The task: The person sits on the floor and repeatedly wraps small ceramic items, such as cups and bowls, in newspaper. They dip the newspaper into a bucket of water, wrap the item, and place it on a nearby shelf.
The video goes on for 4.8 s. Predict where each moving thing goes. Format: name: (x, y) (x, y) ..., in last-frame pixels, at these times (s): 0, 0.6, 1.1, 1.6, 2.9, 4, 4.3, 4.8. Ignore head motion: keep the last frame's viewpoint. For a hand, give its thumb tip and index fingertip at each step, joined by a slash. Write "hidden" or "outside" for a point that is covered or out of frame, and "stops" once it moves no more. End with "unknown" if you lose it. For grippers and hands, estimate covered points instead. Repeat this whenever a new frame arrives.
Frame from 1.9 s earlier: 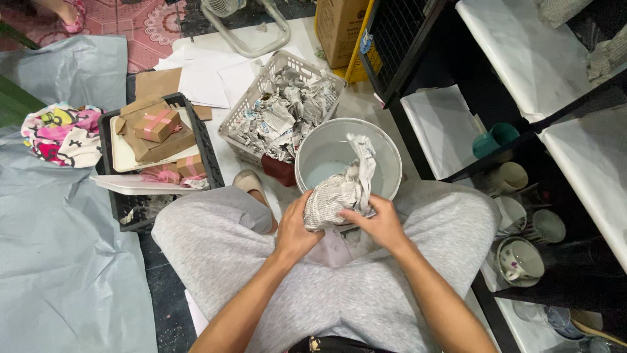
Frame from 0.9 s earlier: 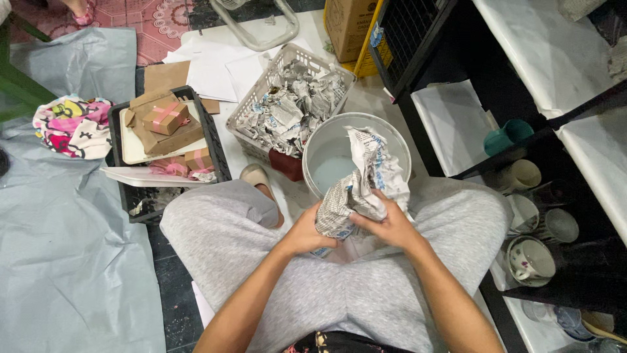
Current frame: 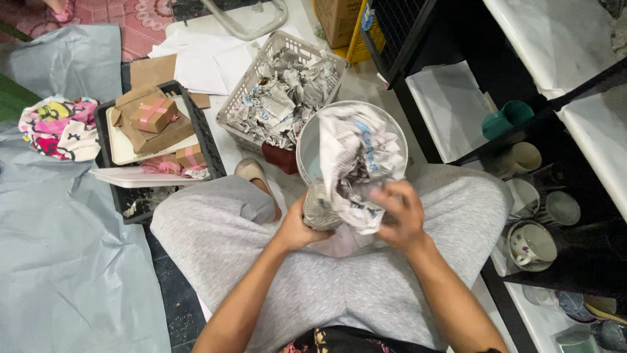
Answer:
crumpled newspaper sheet: (351, 173) (339, 219) (340, 218) (344, 208) (338, 213) (343, 225) (340, 233) (345, 234)
left hand: (332, 236)/(326, 190) (305, 250)/(335, 227) (303, 250)/(335, 228) (311, 241)/(334, 222) (307, 201)/(329, 206) (296, 261)/(331, 237) (301, 269)/(338, 238) (305, 267)/(333, 240)
right hand: (360, 214)/(371, 188) (355, 217)/(346, 199) (359, 211)/(356, 216) (388, 181)/(381, 186) (352, 217)/(357, 184) (371, 210)/(372, 198) (351, 224)/(355, 214) (350, 203)/(346, 197)

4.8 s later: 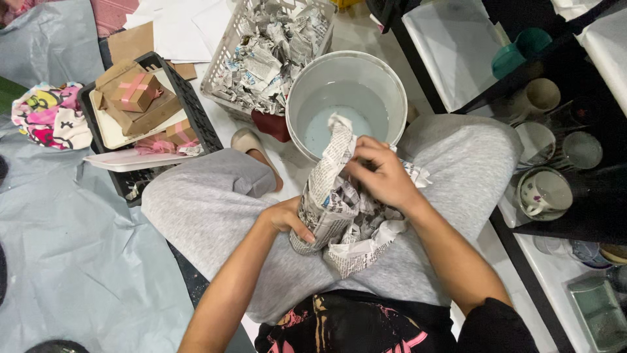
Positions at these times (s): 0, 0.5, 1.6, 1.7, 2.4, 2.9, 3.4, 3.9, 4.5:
crumpled newspaper sheet: (343, 202) (342, 200) (347, 203) (345, 202) (330, 207) (338, 213) (341, 210) (327, 206) (320, 174)
left hand: (308, 239)/(334, 208) (312, 236)/(337, 202) (305, 235)/(335, 203) (302, 235)/(334, 203) (292, 208)/(331, 197) (302, 191)/(333, 192) (315, 206)/(331, 185) (283, 190)/(315, 183) (278, 171)/(300, 162)
right hand: (343, 170)/(339, 164) (350, 169)/(342, 157) (371, 188)/(359, 171) (385, 183)/(374, 166) (355, 217)/(342, 137) (331, 208)/(326, 183) (329, 200)/(328, 186) (330, 203)/(323, 182) (339, 215)/(329, 162)

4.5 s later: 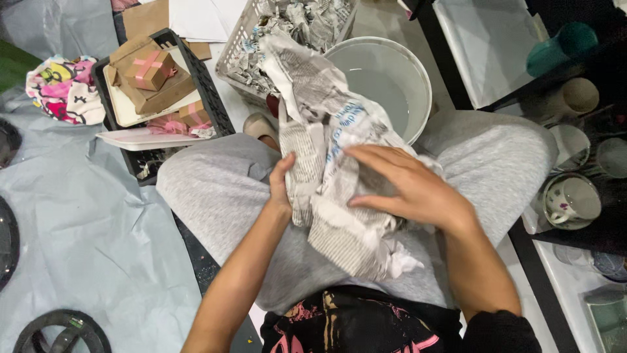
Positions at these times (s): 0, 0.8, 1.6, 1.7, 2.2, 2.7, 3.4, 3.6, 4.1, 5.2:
crumpled newspaper sheet: (335, 162) (297, 100) (283, 101) (277, 104) (274, 110) (288, 107) (323, 113) (326, 116) (340, 116) (349, 153)
clear drinking glass: hidden hidden hidden hidden hidden hidden (288, 144) (292, 164) (308, 145) hidden
left hand: (291, 156)/(313, 148) (221, 156)/(242, 126) (232, 155)/(253, 130) (221, 152)/(244, 128) (212, 151)/(238, 124) (229, 157)/(256, 136) (256, 163)/(279, 144) (260, 165)/(287, 150) (255, 152)/(286, 126) (285, 156)/(296, 140)
right hand: (354, 207)/(348, 150) (274, 236)/(265, 215) (285, 178)/(272, 157) (291, 196)/(281, 186) (316, 223)/(307, 214) (284, 178)/(276, 164) (298, 200)/(284, 190) (287, 201)/(283, 153) (299, 188)/(326, 125) unknown

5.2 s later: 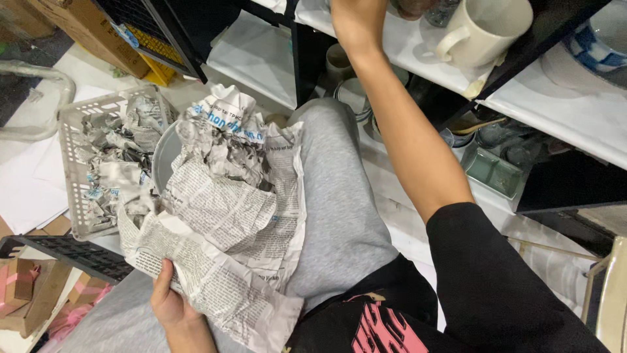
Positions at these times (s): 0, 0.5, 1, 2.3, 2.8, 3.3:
crumpled newspaper sheet: (225, 216) (224, 216) (222, 217) (217, 218) (222, 218) (206, 209)
left hand: (166, 264)/(170, 242) (174, 262)/(172, 242) (176, 262)/(172, 239) (178, 260)/(172, 241) (187, 260)/(181, 238) (190, 255)/(178, 233)

